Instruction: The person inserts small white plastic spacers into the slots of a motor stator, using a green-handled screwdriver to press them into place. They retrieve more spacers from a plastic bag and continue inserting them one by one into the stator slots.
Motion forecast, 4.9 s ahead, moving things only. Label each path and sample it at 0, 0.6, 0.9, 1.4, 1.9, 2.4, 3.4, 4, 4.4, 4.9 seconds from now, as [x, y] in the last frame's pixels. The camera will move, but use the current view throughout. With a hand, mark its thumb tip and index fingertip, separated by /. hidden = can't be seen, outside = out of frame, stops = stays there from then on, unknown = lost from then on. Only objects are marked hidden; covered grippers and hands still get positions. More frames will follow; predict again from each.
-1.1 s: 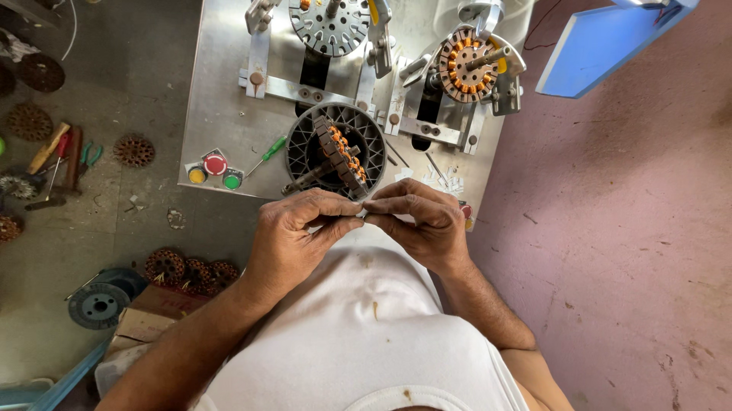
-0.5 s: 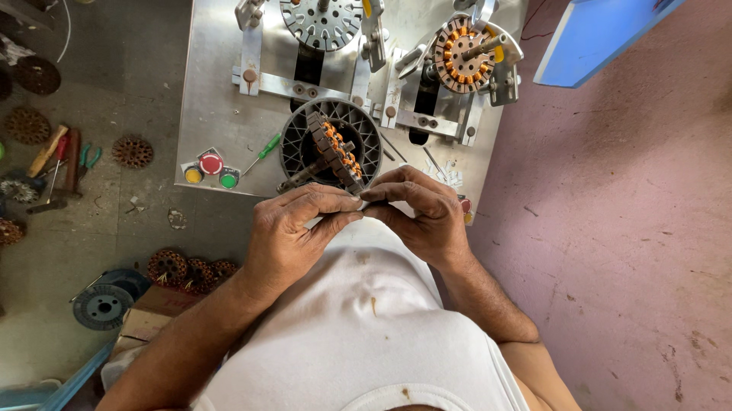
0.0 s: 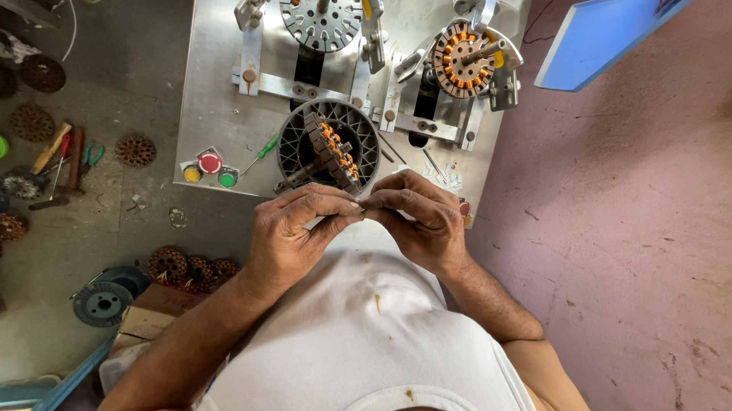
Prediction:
small white plastic spacer: [361, 207] [357, 174] [358, 172] [355, 173] [353, 173] [360, 175] hidden hidden hidden hidden
copper-wound motor stator with shaft: [332, 153] [343, 166] [344, 167] [343, 169] [343, 168] [348, 166] [355, 168] [358, 166] [352, 167] [350, 168]
left hand: [361, 218]/[354, 206] [340, 191]/[326, 131] [348, 192]/[332, 139] [345, 191]/[331, 142] [344, 191]/[332, 142] [342, 184]/[340, 140] [347, 183]/[342, 140] [349, 191]/[341, 142] [345, 191]/[336, 146] [343, 192]/[332, 148]
right hand: [366, 213]/[368, 202] [365, 181]/[367, 172] [364, 179]/[368, 170] [361, 181]/[365, 174] [361, 178]/[362, 172] [369, 182]/[365, 176] [368, 173]/[363, 168] [366, 179]/[361, 172] [359, 182]/[356, 170] [354, 185]/[350, 171]

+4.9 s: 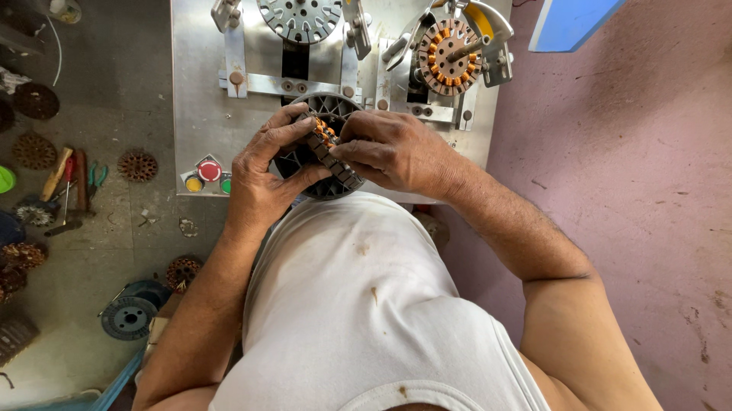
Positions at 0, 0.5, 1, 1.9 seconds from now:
left hand: [330, 173]/[311, 126] [331, 173]/[312, 123] [329, 172]/[308, 121] [322, 168]/[308, 153]

